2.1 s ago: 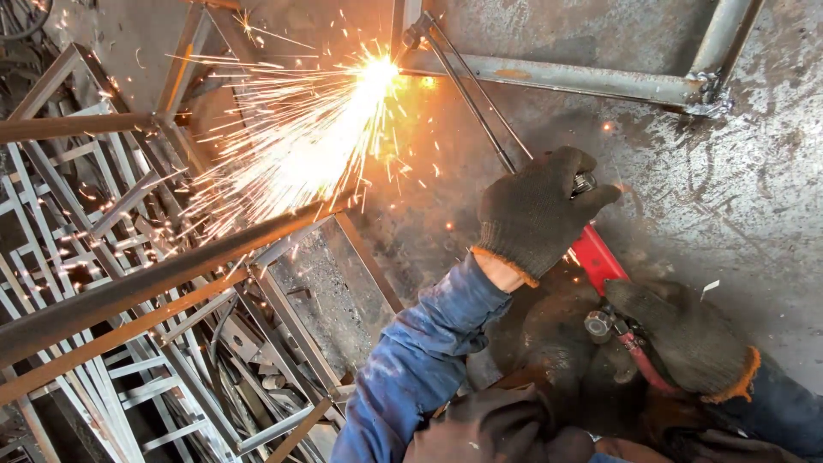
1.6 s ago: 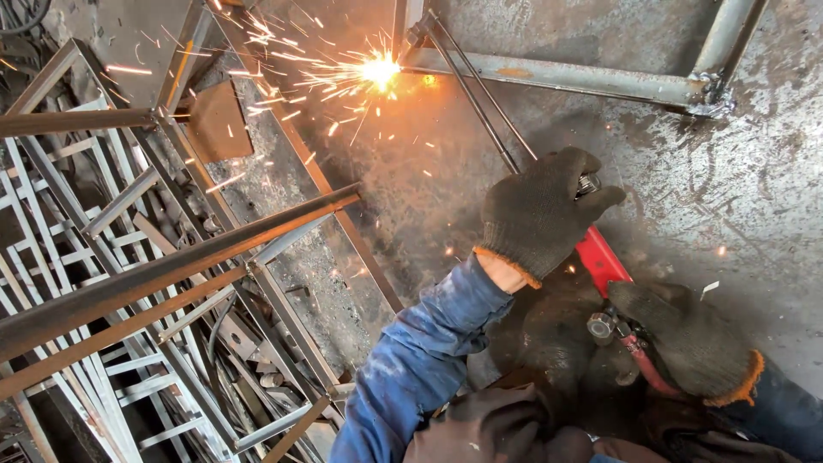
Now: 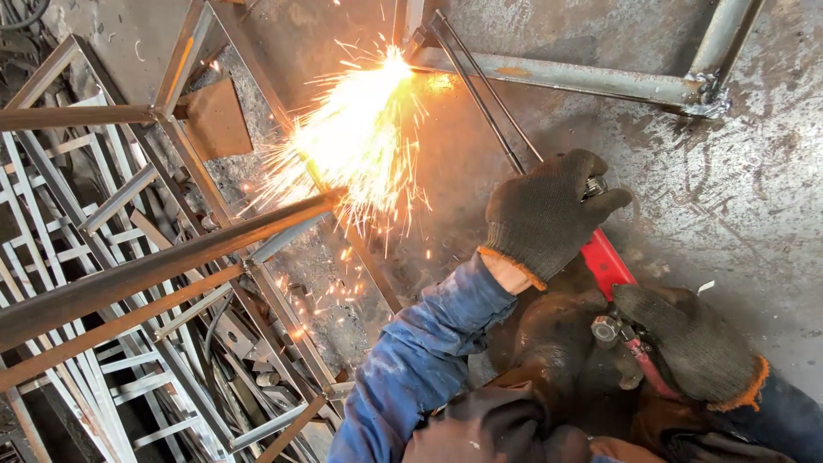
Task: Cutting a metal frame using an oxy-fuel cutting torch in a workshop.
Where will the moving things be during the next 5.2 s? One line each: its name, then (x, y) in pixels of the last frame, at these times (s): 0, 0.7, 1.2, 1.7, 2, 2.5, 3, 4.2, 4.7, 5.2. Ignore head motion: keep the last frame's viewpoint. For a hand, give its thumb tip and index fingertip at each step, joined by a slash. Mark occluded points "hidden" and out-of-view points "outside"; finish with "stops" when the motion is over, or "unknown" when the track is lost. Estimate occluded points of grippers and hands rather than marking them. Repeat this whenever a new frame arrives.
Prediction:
red-handled cutting torch: (590, 238) (590, 235) (588, 236) (573, 231) (575, 233) (584, 233) (592, 236) (583, 229) (579, 228) (635, 222)
left hand: (630, 198)/(595, 174) (625, 198)/(593, 172) (621, 197)/(589, 170) (602, 192)/(572, 168) (605, 192)/(573, 168) (614, 194)/(582, 168) (620, 197)/(588, 170) (611, 189)/(579, 163) (605, 185)/(576, 165) (679, 178)/(671, 127)
right hand: (623, 328)/(614, 304) (622, 288)/(610, 309) (625, 295)/(627, 313) (613, 287)/(589, 297) (619, 322)/(593, 288) (616, 285)/(621, 316) (625, 284)/(626, 317) (617, 302)/(601, 288) (606, 275)/(581, 293) (658, 276)/(623, 291)

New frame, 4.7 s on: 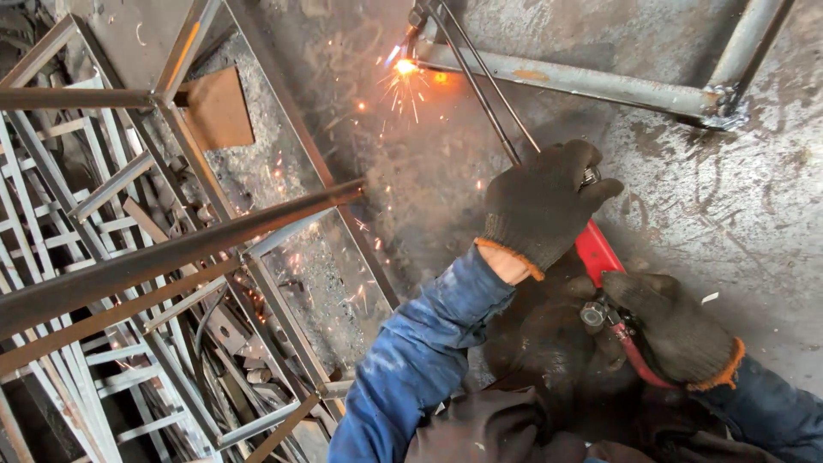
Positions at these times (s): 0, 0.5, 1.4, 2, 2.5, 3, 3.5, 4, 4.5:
red-handled cutting torch: (585, 229) (648, 225) outside hidden hidden hidden outside outside outside
gray rectangular steel frame with crossbar: (568, 77) (568, 77) (565, 20) outside outside outside outside outside outside
left hand: (619, 187)/(590, 165) (707, 182)/(703, 131) (534, 126)/(522, 120) (701, 3)/outside (593, 95)/(594, 65) (462, 10)/outside outside outside outside
right hand: (607, 277)/(578, 294) (660, 281)/(621, 294) outside unknown

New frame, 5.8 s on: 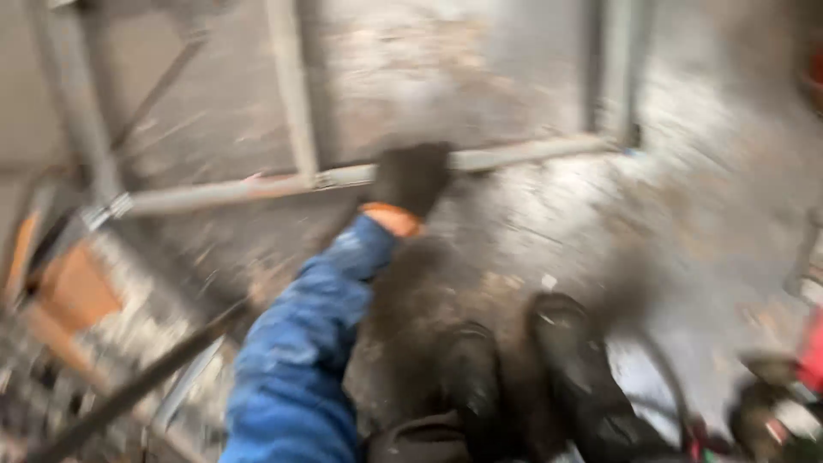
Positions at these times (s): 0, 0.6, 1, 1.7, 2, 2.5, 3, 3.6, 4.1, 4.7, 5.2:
red-handled cutting torch: (814, 315) (814, 298) (779, 307) (737, 314) (786, 321) (767, 316) (772, 319) stops
gray rectangular steel frame with crossbar: (293, 77) (300, 93) stops
left hand: (443, 164)/(444, 160) (567, 320)/(581, 295) (793, 359)/(785, 321) outside outside outside outside outside outside outside outside
right hand: outside/(776, 344) outside/(760, 399) outside/(759, 407) (782, 374)/(741, 395) (788, 380)/(739, 396) (780, 379)/(731, 393) (783, 385)/(737, 391) (782, 385)/(741, 397) (773, 386)/(730, 399) stops

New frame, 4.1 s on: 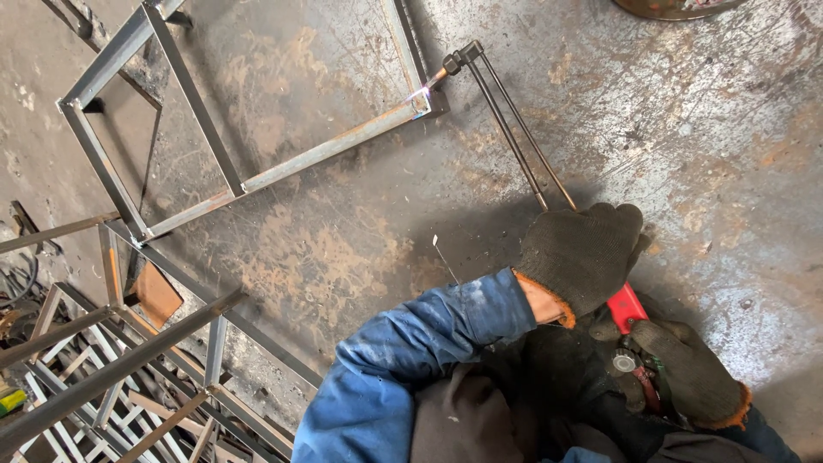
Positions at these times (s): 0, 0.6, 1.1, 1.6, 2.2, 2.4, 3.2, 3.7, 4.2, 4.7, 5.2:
right hand: (630, 324)/(598, 337) (631, 324)/(600, 337) (631, 324)/(601, 337) (632, 324)/(606, 336) (631, 325)/(609, 346) (630, 325)/(606, 343) (631, 327)/(606, 341) (638, 336)/(612, 343) (633, 332)/(607, 348) (637, 335)/(619, 356) (634, 336)/(607, 344)

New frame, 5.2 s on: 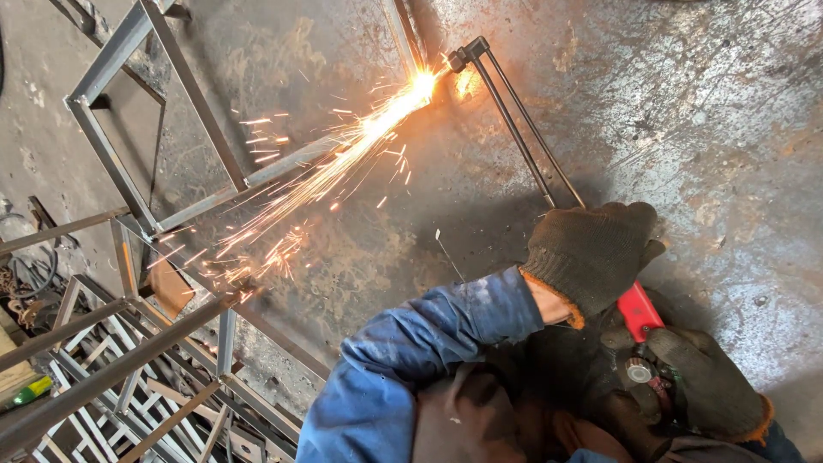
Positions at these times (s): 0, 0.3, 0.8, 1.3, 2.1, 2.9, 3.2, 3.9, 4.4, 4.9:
right hand: (648, 334)/(620, 341) (651, 331)/(621, 343) (654, 334)/(624, 346) (652, 333)/(619, 348) (655, 334)/(625, 350) (654, 341)/(635, 359) (653, 340)/(627, 352) stops

